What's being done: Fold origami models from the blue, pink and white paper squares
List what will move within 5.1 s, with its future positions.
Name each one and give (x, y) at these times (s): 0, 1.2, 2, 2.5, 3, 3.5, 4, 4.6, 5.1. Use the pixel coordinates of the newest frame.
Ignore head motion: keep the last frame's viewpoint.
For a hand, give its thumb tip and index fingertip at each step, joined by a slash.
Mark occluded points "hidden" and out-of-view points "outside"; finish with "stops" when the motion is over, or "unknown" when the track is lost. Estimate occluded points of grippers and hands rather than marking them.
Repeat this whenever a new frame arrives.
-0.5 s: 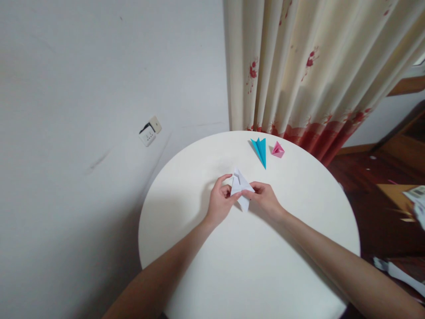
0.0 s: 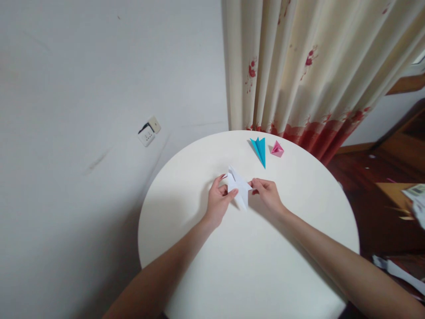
white origami crane: (238, 187) (239, 184) (237, 188) (239, 191) (240, 187) (243, 192) (245, 195) (238, 191) (239, 190)
left hand: (239, 190)/(227, 175) (240, 191)/(240, 187) (243, 193)/(242, 188) (245, 193)/(244, 193) (241, 191)/(239, 194) (243, 198)/(242, 198) (242, 200)/(246, 195) (231, 185)/(233, 198) (241, 194)/(241, 196)
right hand: (252, 179)/(247, 188) (246, 189)/(246, 190) (244, 191)/(244, 191) (244, 193)/(241, 192) (245, 188)/(246, 193) (242, 196)/(241, 193) (241, 198)/(242, 196) (244, 192)/(244, 195) (242, 194)/(244, 197)

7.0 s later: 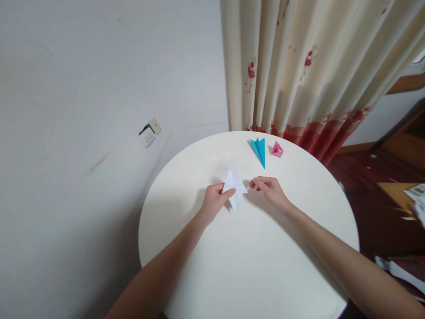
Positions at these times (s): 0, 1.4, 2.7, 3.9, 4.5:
white origami crane: (234, 188) (239, 189) (238, 188) (244, 190) (250, 183)
left hand: (236, 190)/(236, 192) (238, 190)/(236, 195) (236, 187)/(235, 194) (240, 199)/(245, 190) (238, 192)/(235, 199)
right hand: (252, 180)/(249, 187) (245, 190)/(246, 195) (244, 190)/(242, 188) (246, 186)/(243, 187) (255, 182)/(251, 182)

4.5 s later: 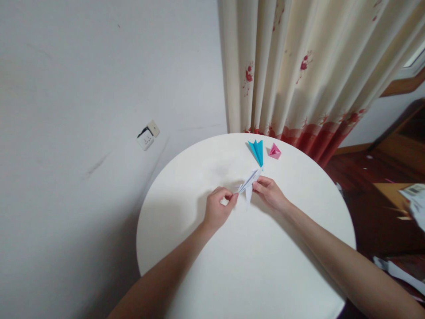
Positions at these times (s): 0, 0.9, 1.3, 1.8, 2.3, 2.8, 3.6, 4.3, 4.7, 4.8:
white origami crane: (249, 185) (281, 167) (300, 161) (288, 172) (247, 191) (245, 195) (245, 196) (251, 199) (259, 198) (262, 197)
left hand: (237, 195)/(234, 202) (231, 190)/(234, 195) (232, 189)/(236, 196) (238, 193)/(241, 197) (239, 199)/(242, 194) (240, 197)/(240, 197) (241, 200)/(243, 195) (246, 205)/(249, 203) (246, 205)/(249, 199) (243, 200)/(247, 199)
right hand: (253, 184)/(250, 184) (288, 167)/(285, 165) (306, 157)/(304, 158) (293, 164)/(293, 168) (253, 187)/(251, 189) (249, 199)/(246, 194) (255, 201)/(249, 194) (258, 198)/(254, 198) (265, 195)/(264, 195) (268, 193)/(267, 194)

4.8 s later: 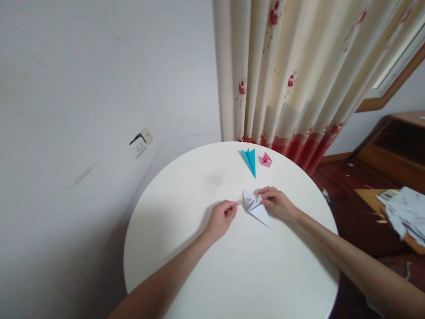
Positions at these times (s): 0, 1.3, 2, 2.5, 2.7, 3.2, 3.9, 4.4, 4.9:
white origami crane: (255, 206) (289, 167) stops
blue origami paper: (249, 159) (249, 159) (249, 159) (249, 159) (249, 159) (249, 159) (245, 161) (237, 170) (220, 181)
left hand: (237, 208)/(241, 207) (233, 200)/(235, 201) (225, 203)/(224, 187) (231, 209)/(230, 194) (230, 208)/(230, 194) (229, 208)/(231, 195) (220, 201)/(224, 195) stops
right hand: (261, 201)/(259, 202) (295, 161)/(294, 160) (246, 196)/(239, 183) (234, 206)/(231, 192) (234, 207)/(231, 192) (235, 206)/(232, 191) (248, 178)/(248, 172) (236, 188)/(237, 178) (232, 197)/(232, 189)

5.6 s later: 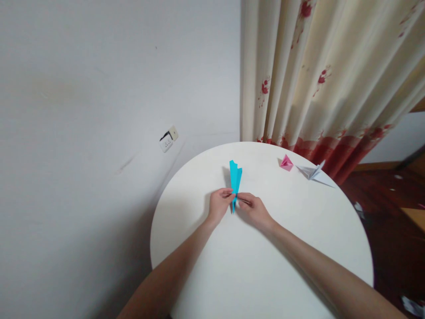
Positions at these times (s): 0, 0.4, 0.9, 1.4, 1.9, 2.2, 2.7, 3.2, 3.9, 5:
blue origami paper: (235, 182) (247, 179) (254, 181) (250, 177) (249, 179) (252, 179) (253, 178) (246, 187) (238, 185) (240, 186)
left hand: (236, 194)/(233, 191) (241, 197)/(236, 196) (242, 197)/(242, 193) (236, 192)/(239, 196) (234, 191)/(234, 195) (232, 191)/(232, 197) (236, 193)/(236, 196) (239, 198)/(245, 194) (239, 195)/(244, 192) (238, 196)/(242, 190)
right hand: (238, 201)/(235, 196) (244, 194)/(246, 198) (248, 192)/(251, 197) (249, 192)/(251, 194) (250, 192)/(254, 197) (252, 190)/(259, 197) (262, 183)/(263, 184) (258, 185)/(258, 187) (252, 191)/(253, 186) (254, 189)/(256, 192)

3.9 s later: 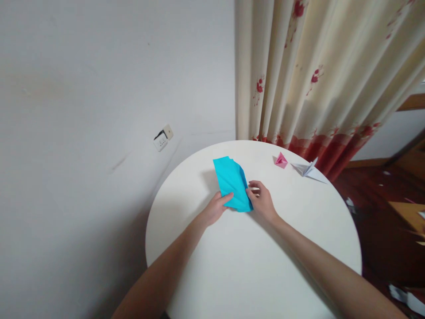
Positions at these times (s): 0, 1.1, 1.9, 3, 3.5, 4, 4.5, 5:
blue origami paper: (233, 183) (234, 184) (236, 180) (239, 181) (243, 197) (243, 205) (239, 213) (241, 214)
left hand: (235, 193)/(239, 190) (233, 194)/(238, 188) (227, 187)/(227, 181) (220, 190)/(226, 185) (218, 183)/(224, 190) (221, 184)/(224, 184) (220, 182)/(221, 186) (223, 188)/(225, 185)
right hand: (247, 189)/(248, 184) (249, 187)/(251, 189) (264, 180)/(266, 177) (263, 179)/(263, 178) (260, 178)/(265, 184) (263, 178)/(264, 186) (252, 187)/(251, 189) (257, 187)/(254, 192)

